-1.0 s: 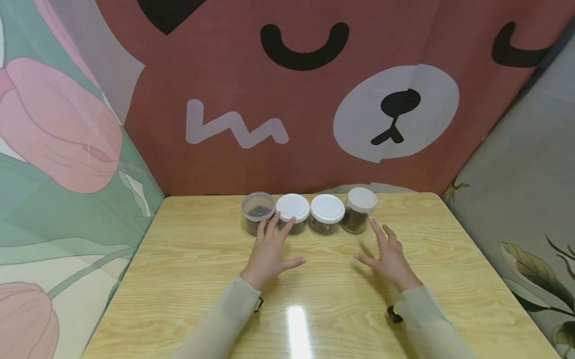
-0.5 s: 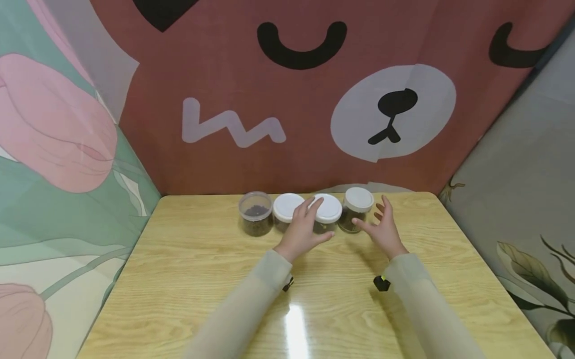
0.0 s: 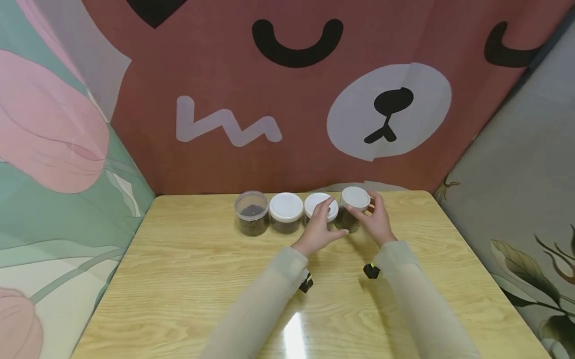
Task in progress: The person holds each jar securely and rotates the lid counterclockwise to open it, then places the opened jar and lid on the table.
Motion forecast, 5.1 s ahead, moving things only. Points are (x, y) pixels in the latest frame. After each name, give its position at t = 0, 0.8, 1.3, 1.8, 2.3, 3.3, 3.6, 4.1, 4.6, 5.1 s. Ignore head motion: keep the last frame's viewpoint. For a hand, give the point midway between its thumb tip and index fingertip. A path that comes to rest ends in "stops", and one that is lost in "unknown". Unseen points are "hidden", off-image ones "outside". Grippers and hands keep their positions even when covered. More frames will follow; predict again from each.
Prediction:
narrow clear jar of dark contents: (350, 216) (350, 232) (345, 244) (334, 251) (326, 252) (304, 262) stops
small off-white lid: (356, 197) (354, 215) (349, 226) (338, 232) (330, 233) (305, 243) (301, 246) stops
left hand: (343, 213) (353, 220) (349, 228) (339, 235) (330, 236) (305, 246) (299, 248) (298, 249) (300, 249) (303, 247)
right hand: (361, 199) (360, 217) (355, 228) (344, 233) (336, 237) (310, 249) (306, 250) (302, 255) stops

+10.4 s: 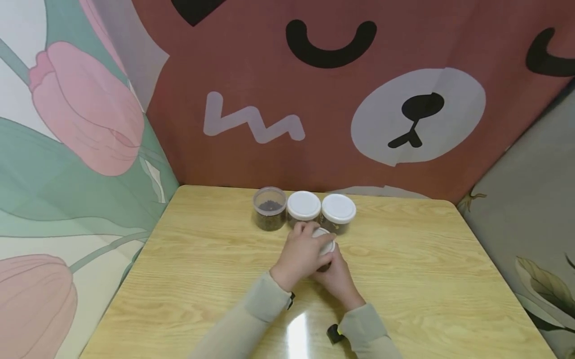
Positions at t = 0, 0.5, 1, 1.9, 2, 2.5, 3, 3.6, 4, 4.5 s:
narrow clear jar of dark contents: (323, 266) (324, 265) (324, 265) (317, 255) stops
small off-white lid: (324, 241) (326, 240) (326, 239) (314, 235) (309, 235) (296, 236) (283, 245) (271, 248) (272, 251) (269, 253)
left hand: (336, 244) (337, 239) (335, 236) (322, 223) (316, 221) (295, 221) (281, 232) (268, 238) (271, 244) (271, 254)

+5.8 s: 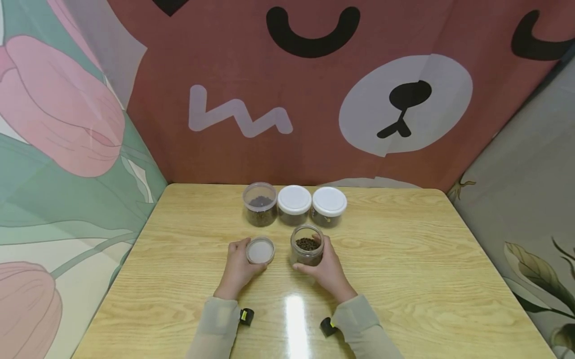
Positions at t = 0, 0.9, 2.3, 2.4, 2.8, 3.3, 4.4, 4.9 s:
narrow clear jar of dark contents: (307, 247) (307, 247) (306, 247) (306, 247) (307, 247) (308, 247) (330, 238) (342, 234)
left hand: (259, 252) (259, 253) (308, 247) (308, 247) (308, 246) (309, 245) (330, 239) (341, 233)
right hand: (306, 250) (306, 250) (310, 249) (310, 250) (310, 250) (312, 248) (333, 238) (345, 234)

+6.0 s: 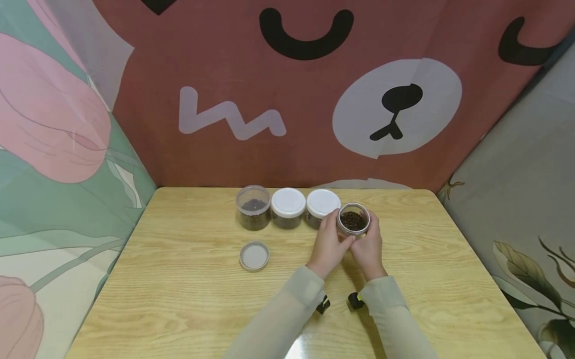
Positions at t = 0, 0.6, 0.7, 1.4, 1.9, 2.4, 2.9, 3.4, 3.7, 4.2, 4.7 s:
narrow clear jar of dark contents: (352, 221) (357, 213) (357, 213) (358, 211) (360, 207) stops
left hand: (347, 222) (351, 214) (351, 213) (352, 214) (357, 217) (357, 224) (349, 231) (326, 227) (319, 221) stops
right hand: (355, 222) (359, 215) (359, 214) (361, 212) (362, 208) (363, 204) (365, 202) (365, 210) (347, 210) (339, 207) (341, 213)

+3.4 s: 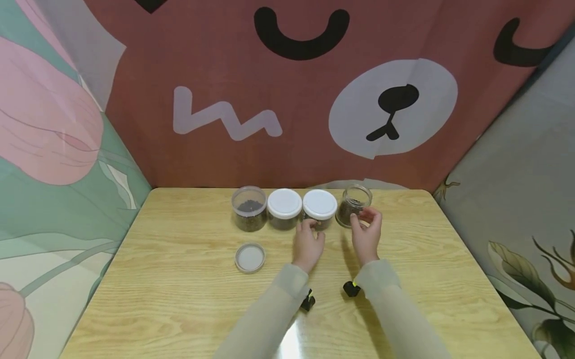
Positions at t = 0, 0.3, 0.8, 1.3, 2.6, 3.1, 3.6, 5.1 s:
wide jar with white lid: (319, 208) (319, 208) (320, 209) (322, 215) (315, 239) (307, 247) (302, 253) (305, 261)
left hand: (322, 228) (316, 222) (314, 217) (314, 218) (305, 234) (296, 241) (292, 245) (300, 251)
right hand: (361, 211) (343, 210) (335, 208) (338, 214) (330, 233) (315, 248) (307, 255) (305, 262)

